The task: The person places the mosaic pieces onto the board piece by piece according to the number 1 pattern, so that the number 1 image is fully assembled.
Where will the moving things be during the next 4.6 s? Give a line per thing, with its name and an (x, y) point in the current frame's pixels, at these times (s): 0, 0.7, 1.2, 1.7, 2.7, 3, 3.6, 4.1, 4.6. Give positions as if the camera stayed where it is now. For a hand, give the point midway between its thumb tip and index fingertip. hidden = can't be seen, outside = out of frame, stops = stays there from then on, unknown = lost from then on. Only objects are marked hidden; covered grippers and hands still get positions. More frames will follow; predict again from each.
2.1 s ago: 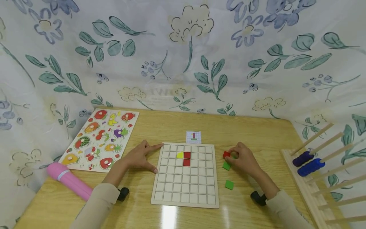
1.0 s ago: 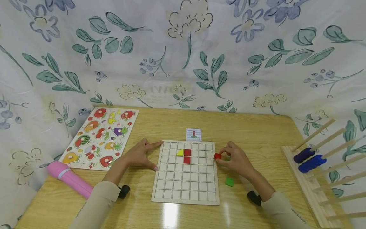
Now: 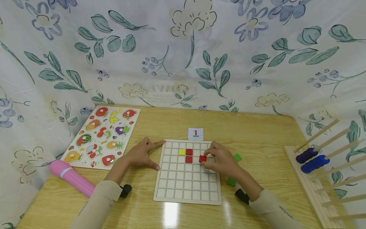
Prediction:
red square mosaic tile: (203, 158) (193, 163) (190, 167) stops
right hand: (199, 162) (189, 166) (186, 169) (185, 170) (202, 159) (210, 158) (224, 158) (234, 158) (236, 157)

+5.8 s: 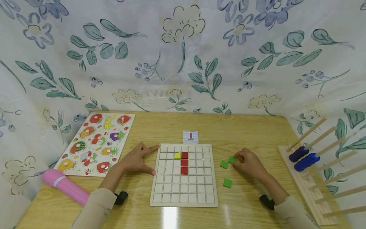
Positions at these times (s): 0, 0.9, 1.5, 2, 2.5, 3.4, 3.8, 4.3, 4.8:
green square mosaic tile: (232, 160) (228, 160) (217, 162) (211, 163) (200, 169) (186, 174) (181, 175) (179, 177) (175, 178)
right hand: (229, 161) (225, 162) (214, 164) (208, 166) (197, 172) (184, 176) (178, 178) (175, 180) (173, 180)

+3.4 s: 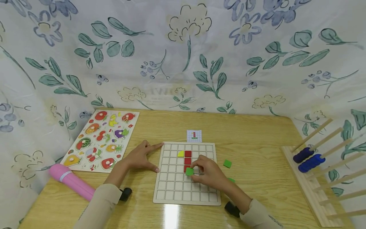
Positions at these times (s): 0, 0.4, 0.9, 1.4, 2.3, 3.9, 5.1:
green square mosaic tile: (190, 172) (184, 173) (182, 176) (179, 176) stops
right hand: (187, 174) (182, 176) (179, 178) (176, 178) (188, 167) (224, 165) (224, 165)

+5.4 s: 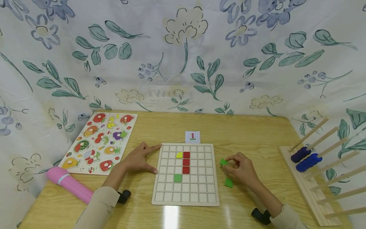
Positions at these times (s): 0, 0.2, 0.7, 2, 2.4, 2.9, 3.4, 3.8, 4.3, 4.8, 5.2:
green square mosaic tile: (224, 163) (222, 163) (216, 166) (197, 173) (191, 175) (188, 178) stops
right hand: (221, 165) (219, 165) (212, 169) (194, 176) (188, 178) (185, 180) (182, 180) (185, 177) (205, 180) (218, 182) (222, 183)

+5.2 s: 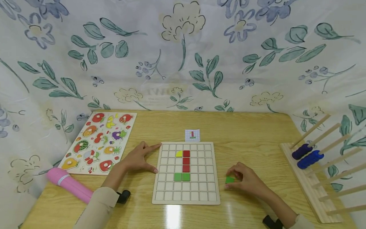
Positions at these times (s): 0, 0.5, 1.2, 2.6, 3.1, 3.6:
green square mosaic tile: (230, 180) (230, 181) (228, 180) (209, 173) (202, 172) (197, 175)
right hand: (223, 182) (224, 182) (225, 183) (205, 177) (197, 175) (193, 178)

